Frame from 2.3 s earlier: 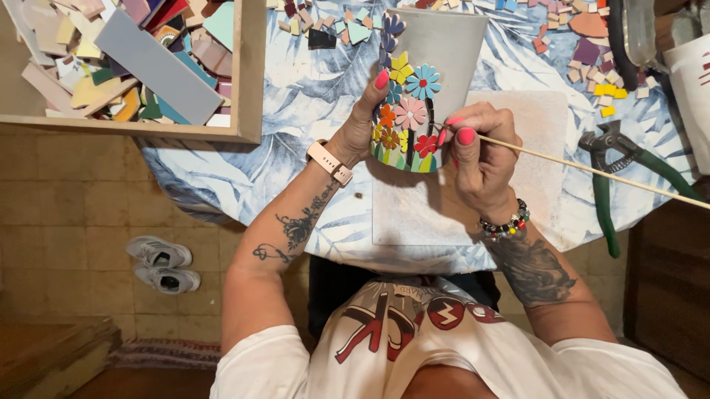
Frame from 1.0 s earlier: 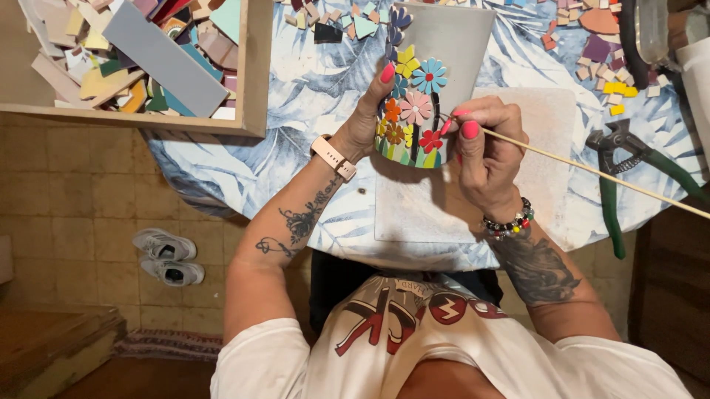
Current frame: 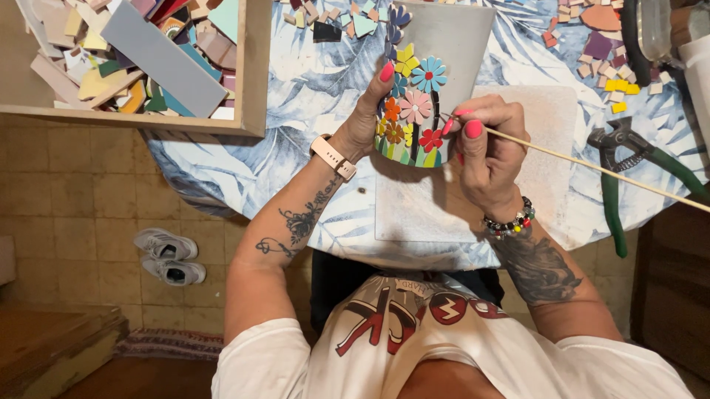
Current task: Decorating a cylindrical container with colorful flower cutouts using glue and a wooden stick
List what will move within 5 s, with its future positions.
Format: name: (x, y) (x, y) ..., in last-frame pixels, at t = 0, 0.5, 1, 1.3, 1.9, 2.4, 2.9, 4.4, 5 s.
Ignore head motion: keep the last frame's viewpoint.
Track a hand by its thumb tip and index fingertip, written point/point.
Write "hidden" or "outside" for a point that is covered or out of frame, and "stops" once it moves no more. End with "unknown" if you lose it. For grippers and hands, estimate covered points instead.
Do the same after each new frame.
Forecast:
gray cylindrical container with mosaic flowers: (430, 83) (430, 83) (429, 83) (429, 83) (427, 86) (417, 87) (413, 87) (417, 91) (424, 90)
long thin wooden stick: (581, 163) (580, 159) (579, 158) (577, 160) (582, 90) (469, 225) (456, 247) outside (575, 185)
left hand: (390, 71)/(433, 69) (390, 71)/(434, 65) (390, 71)/(432, 65) (390, 72)/(429, 64) (388, 77)/(430, 71) (379, 84)/(423, 73) (377, 87)/(420, 70) (381, 88)/(420, 72) (387, 67)/(429, 67)
right hand: (473, 123)/(470, 121) (473, 123)/(470, 122) (473, 124)/(469, 123) (469, 125)/(465, 124) (571, 79)/(539, 103) (498, 129)/(473, 117) (449, 179)/(442, 125) (655, 84)/(588, 126) (476, 115)/(480, 108)

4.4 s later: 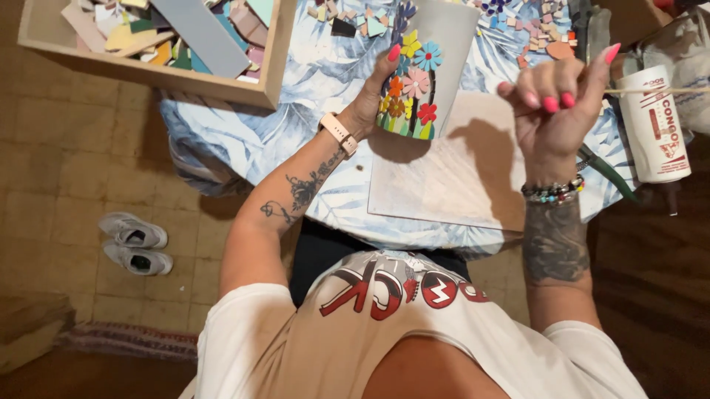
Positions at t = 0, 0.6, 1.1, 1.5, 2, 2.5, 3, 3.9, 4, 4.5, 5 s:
long thin wooden stick: (649, 90) (544, 151) (527, 161) (525, 166) (521, 165) (517, 165) (517, 166) (516, 167) (514, 167) stops
right hand: (604, 61)/(557, 95) (470, 93)/(473, 89) (460, 104)/(464, 104) (458, 107)/(461, 107) stops

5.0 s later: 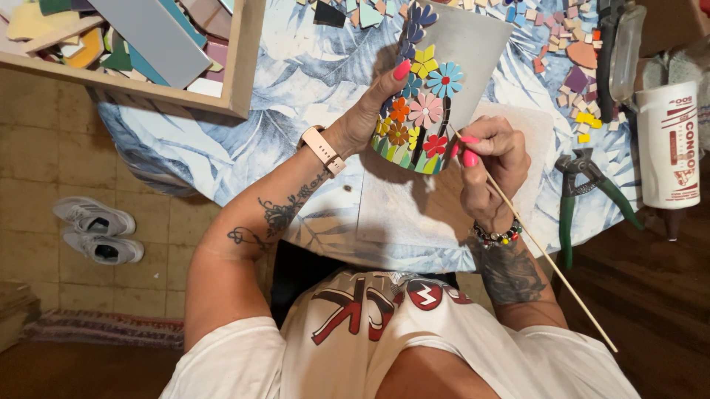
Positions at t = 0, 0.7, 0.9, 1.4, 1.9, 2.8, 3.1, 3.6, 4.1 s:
gray cylindrical container with mosaic flowers: (436, 86) (436, 87) (437, 87) (435, 87) (436, 99) (435, 110) (436, 111) (427, 119) (438, 109)
long thin wooden stick: (532, 237) (532, 238) (531, 238) (531, 238) (611, 213) (583, 181) (562, 172) (549, 156) hidden
left hand: (402, 77)/(435, 71) (405, 73)/(442, 68) (405, 73)/(442, 68) (403, 76)/(439, 72) (408, 78)/(443, 76) (409, 98)/(444, 96) (406, 109)/(442, 100) (393, 123)/(443, 106) (416, 98)/(450, 99)
right hand: (474, 159)/(475, 150) (472, 149)/(474, 146) (471, 148)/(474, 146) (471, 148)/(473, 146) (547, 115)/(549, 120) (512, 102)/(512, 102) (513, 98)/(516, 89) (506, 103)/(509, 85) (521, 112)/(523, 115)

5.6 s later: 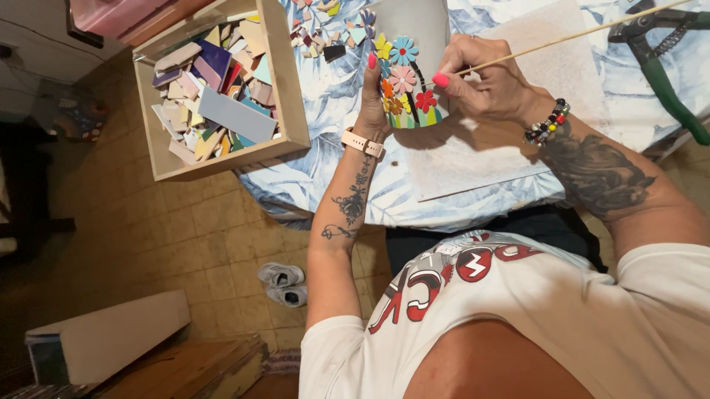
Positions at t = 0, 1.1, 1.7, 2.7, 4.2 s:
long thin wooden stick: (555, 42) (562, 41) (554, 30) (556, 32) (561, 26)
right hand: (435, 75)/(446, 84) (436, 74)/(449, 82) (441, 66)/(454, 75) (438, 69)/(449, 77) (442, 57)/(455, 66)

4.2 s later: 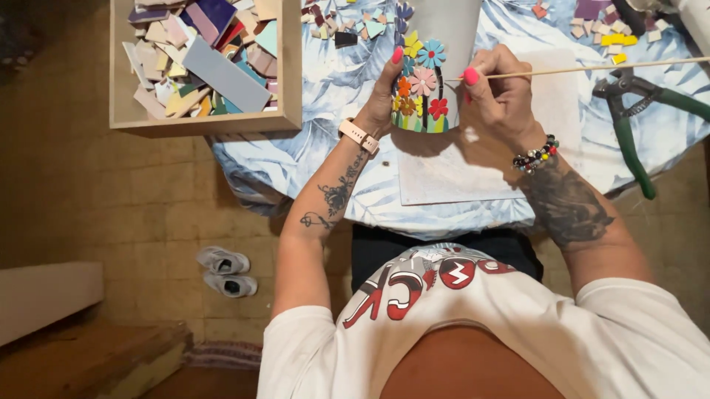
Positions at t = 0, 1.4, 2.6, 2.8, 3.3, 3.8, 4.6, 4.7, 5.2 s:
long thin wooden stick: (579, 69) (579, 75) (577, 78) (577, 78) (606, 85) (598, 21) (542, 39) (541, 38) (533, 41)
left hand: (399, 59)/(434, 56) (399, 60)/(434, 57) (399, 59)/(437, 58) (399, 58)/(436, 58) (401, 58)/(441, 56) (402, 38)/(434, 41) (394, 38)/(432, 39) stops
right hand: (466, 71)/(473, 82) (466, 73)/(473, 84) (465, 73)/(470, 81) (465, 72)/(472, 79) (492, 53)/(487, 55) (486, 49)/(474, 52) (454, 48)/(457, 52) (453, 48)/(456, 52) (443, 50)/(450, 55)

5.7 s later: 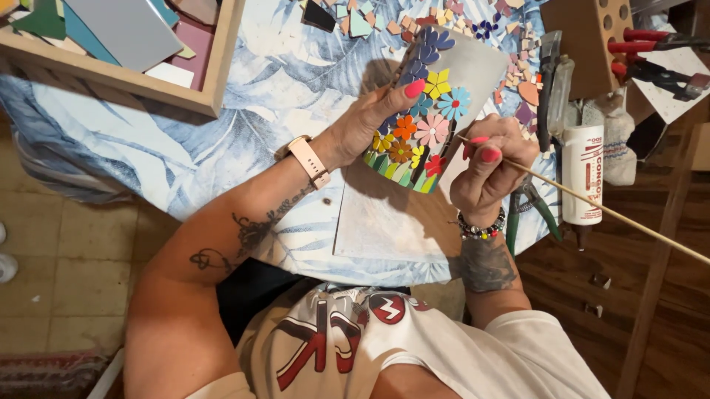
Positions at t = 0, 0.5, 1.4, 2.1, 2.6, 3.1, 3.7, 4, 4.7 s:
long thin wooden stick: (590, 202) (582, 213) (577, 216) hidden hidden hidden hidden hidden hidden
left hand: (421, 93)/(429, 88) (416, 92)/(429, 85) (406, 97)/(432, 95) (419, 88)/(434, 86) (415, 95)/(416, 70) (417, 95)/(420, 68) (415, 91)/(423, 82) (414, 92)/(424, 80) (397, 86)/(421, 96)
right hand: (497, 150)/(478, 147) (479, 153)/(464, 157) (477, 151)/(466, 154) (514, 158)/(492, 178) (486, 138)/(483, 136) (465, 138)/(465, 130) (461, 140)/(461, 133) (460, 140)/(460, 134) (509, 204)/(511, 205)

